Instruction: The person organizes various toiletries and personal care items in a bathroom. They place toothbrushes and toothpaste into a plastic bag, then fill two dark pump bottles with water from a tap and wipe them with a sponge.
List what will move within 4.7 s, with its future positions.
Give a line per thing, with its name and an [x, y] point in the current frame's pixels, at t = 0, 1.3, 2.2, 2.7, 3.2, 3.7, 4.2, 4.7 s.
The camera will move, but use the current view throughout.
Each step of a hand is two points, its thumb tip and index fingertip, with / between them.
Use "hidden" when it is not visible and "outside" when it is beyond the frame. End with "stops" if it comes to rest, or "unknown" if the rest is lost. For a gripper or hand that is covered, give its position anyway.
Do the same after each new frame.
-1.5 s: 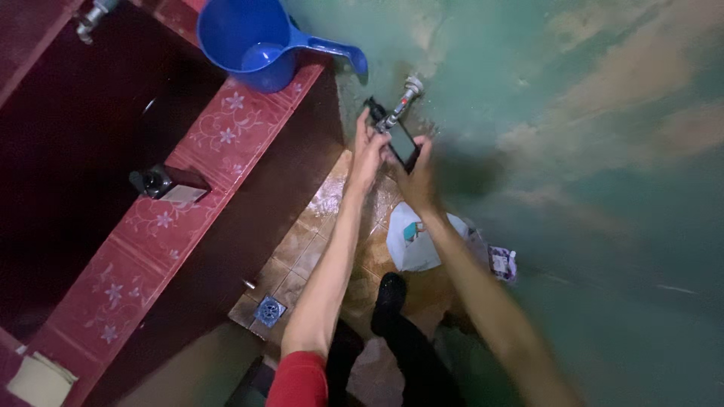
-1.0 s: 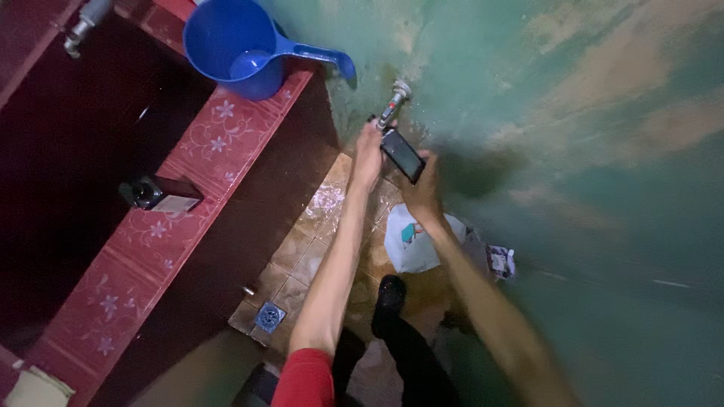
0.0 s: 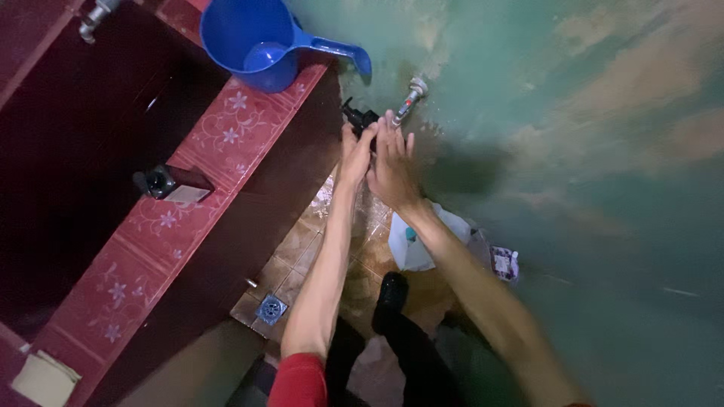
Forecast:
dark pump bottle with white label: [371, 131] [413, 147] [333, 157] [236, 200] [150, 239] [127, 247] [133, 239] [133, 239]
pale yellow sponge cloth: [44, 380] [44, 380] [44, 380] [44, 380] [44, 380] [44, 380] [8, 352] [8, 357]
left hand: [373, 124]/[365, 119] [420, 137]/[383, 119] [334, 181]/[314, 155] [198, 254]/[160, 239] [68, 315]/[24, 303] [30, 321]/outside [1, 372]/outside outside
right hand: [371, 163]/[383, 120] [418, 171]/[433, 151] [354, 120]/[377, 129] [218, 254]/[204, 222] [71, 312]/[50, 286] [32, 317]/[6, 297] [33, 329]/[12, 304] [2, 398]/outside

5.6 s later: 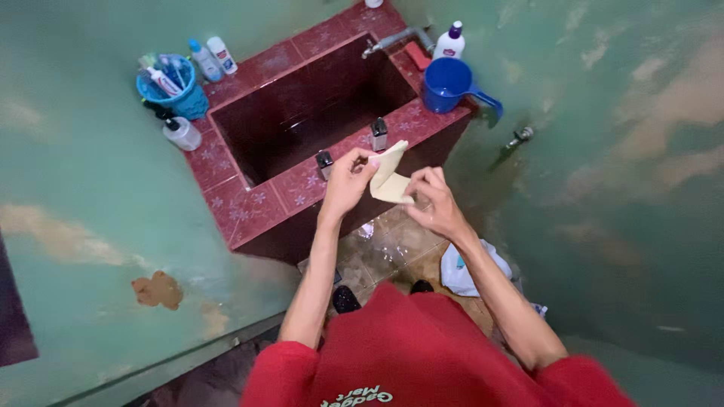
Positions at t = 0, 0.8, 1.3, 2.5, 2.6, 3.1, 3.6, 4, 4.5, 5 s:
pale yellow sponge cloth: [389, 175] [469, 157] [441, 150] [458, 187] [457, 189] [440, 188] [437, 178] [441, 179] [438, 181] [425, 181]
left hand: [379, 163]/[379, 160] [451, 163]/[450, 156] [444, 154]/[439, 145] [457, 166]/[463, 160] [456, 167]/[461, 161] [439, 169]/[441, 163] [435, 178]/[432, 177] [455, 189]/[442, 188] [447, 187]/[433, 196] [435, 186]/[431, 175]
right hand: [403, 210]/[408, 197] [505, 145]/[504, 144] [461, 152]/[466, 147] [467, 174]/[444, 176] [462, 180]/[441, 181] [436, 196]/[438, 197] [449, 178]/[446, 167] [444, 166]/[451, 161] [438, 171]/[444, 165] [442, 177]/[442, 167]

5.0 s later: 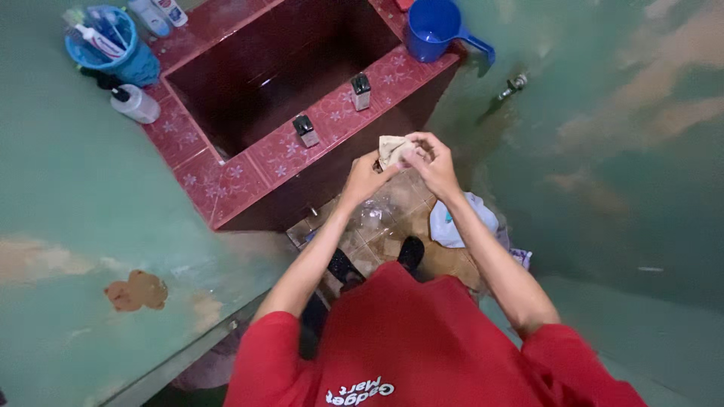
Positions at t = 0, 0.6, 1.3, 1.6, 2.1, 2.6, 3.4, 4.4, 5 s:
pale yellow sponge cloth: [394, 151] [381, 151] [369, 158] [354, 163] [341, 173] [367, 166] [361, 154] [350, 152] [354, 175]
left hand: [401, 164]/[396, 150] [377, 160]/[378, 156] [333, 149]/[334, 145] [325, 148]/[330, 144] [310, 145]/[318, 143] [368, 176]/[356, 160] [348, 153]/[353, 150] [354, 174]/[342, 139] [335, 170]/[338, 158]
right hand: [408, 152]/[407, 140] [398, 149]/[402, 139] [414, 138]/[412, 139] [391, 151]/[390, 136] [375, 165]/[374, 164] [377, 147]/[378, 141] [385, 158]/[384, 136] [368, 162]/[350, 159] [376, 163]/[365, 148]

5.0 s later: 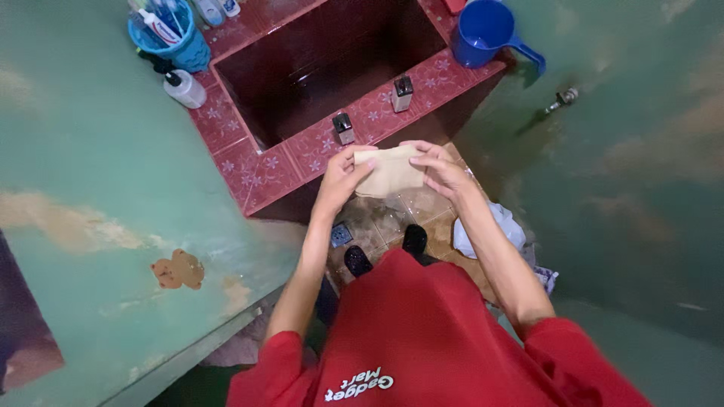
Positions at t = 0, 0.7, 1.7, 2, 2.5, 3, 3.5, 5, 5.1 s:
dark pump bottle with white label: [344, 129] [344, 129] [344, 129] [344, 129] [344, 129] [391, 119] [393, 114] [407, 98] [405, 97]
pale yellow sponge cloth: [389, 171] [395, 152] [411, 163] [394, 167] [404, 164] [404, 104] [436, 121] [420, 111] [436, 112]
left hand: [371, 163]/[375, 152] [391, 154]/[387, 146] [403, 168]/[384, 134] [393, 160]/[388, 145] [368, 148]/[344, 120] [390, 150]/[381, 123] [397, 142]/[384, 115] [385, 105]/[375, 81] [381, 103]/[379, 84]
right hand: [412, 160]/[402, 144] [400, 156]/[402, 144] [423, 148]/[420, 135] [407, 189]/[407, 145] [414, 170]/[413, 156] [418, 132]/[409, 99] [449, 141]/[445, 107] [436, 131]/[428, 103] [449, 118]/[446, 91]

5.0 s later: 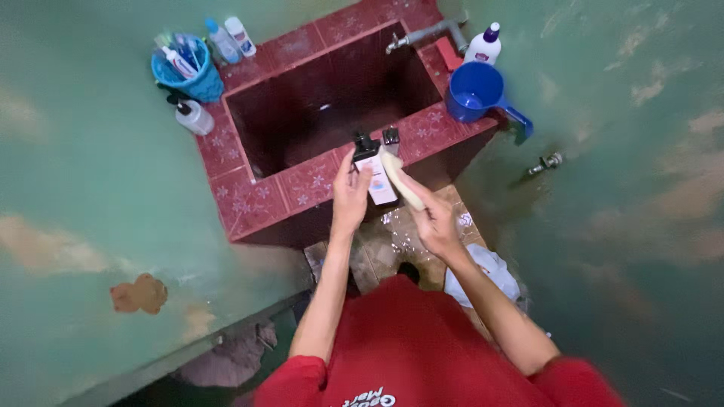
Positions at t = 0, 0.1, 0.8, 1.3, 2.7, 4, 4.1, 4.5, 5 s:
dark pump bottle with white label: [374, 175] [373, 173] [380, 163] [396, 173] [404, 158] [404, 187] [405, 187] [409, 184] [401, 193]
pale yellow sponge cloth: [399, 177] [415, 180] [422, 189] [413, 160] [404, 182] [421, 164] [422, 163] [422, 159] [415, 163]
left hand: [370, 168]/[363, 146] [366, 166]/[366, 149] [379, 151]/[372, 130] [385, 163]/[386, 139] [392, 164]/[388, 144] [414, 198]/[403, 162] [413, 198]/[404, 163] [412, 200]/[401, 166] [411, 200]/[406, 168]
right hand: [414, 196]/[407, 171] [426, 186]/[424, 162] [429, 203]/[435, 178] [411, 188]/[408, 156] [407, 222]/[398, 186] [426, 197]/[420, 161] [429, 195]/[424, 161] [435, 184]/[432, 154] [436, 191]/[425, 160]

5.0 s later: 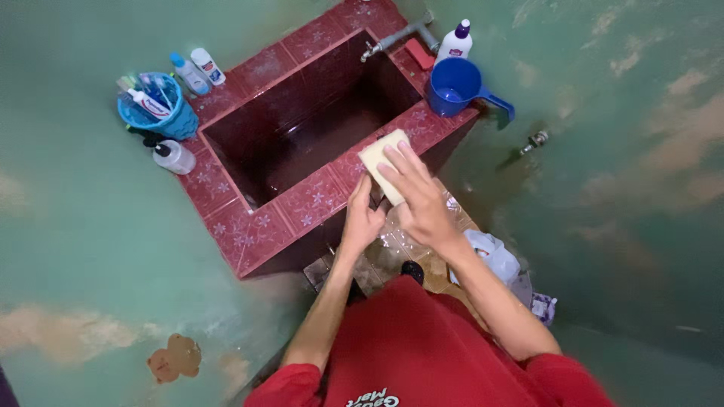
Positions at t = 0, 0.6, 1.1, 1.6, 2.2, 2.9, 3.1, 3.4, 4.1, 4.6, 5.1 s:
dark pump bottle with white label: [378, 192] [375, 190] [391, 190] [367, 176] [359, 180] [357, 185] [375, 193] [345, 173] [363, 163] [371, 171] [386, 186]
pale yellow sponge cloth: [385, 162] [392, 167] [402, 153] [385, 199] [381, 175] [397, 204] [388, 148] [378, 212] [384, 181] [383, 151] [405, 186]
left hand: [389, 197]/[379, 167] [381, 201]/[366, 162] [390, 199]/[380, 162] [371, 187]/[355, 157] [368, 185]/[357, 155] [345, 177]/[350, 165] [364, 183]/[368, 167] [338, 166]/[337, 156] [371, 182]/[353, 152] [383, 183]/[374, 158] [378, 193]/[372, 166]
right hand: [410, 186]/[393, 158] [411, 206]/[388, 173] [412, 180]/[408, 145] [413, 216]/[389, 187] [389, 206]/[377, 175] [410, 209]/[400, 186] [398, 179]/[393, 148] [398, 229]/[381, 204] [402, 212]/[382, 182] [396, 180]/[387, 146] [415, 213]/[404, 180]

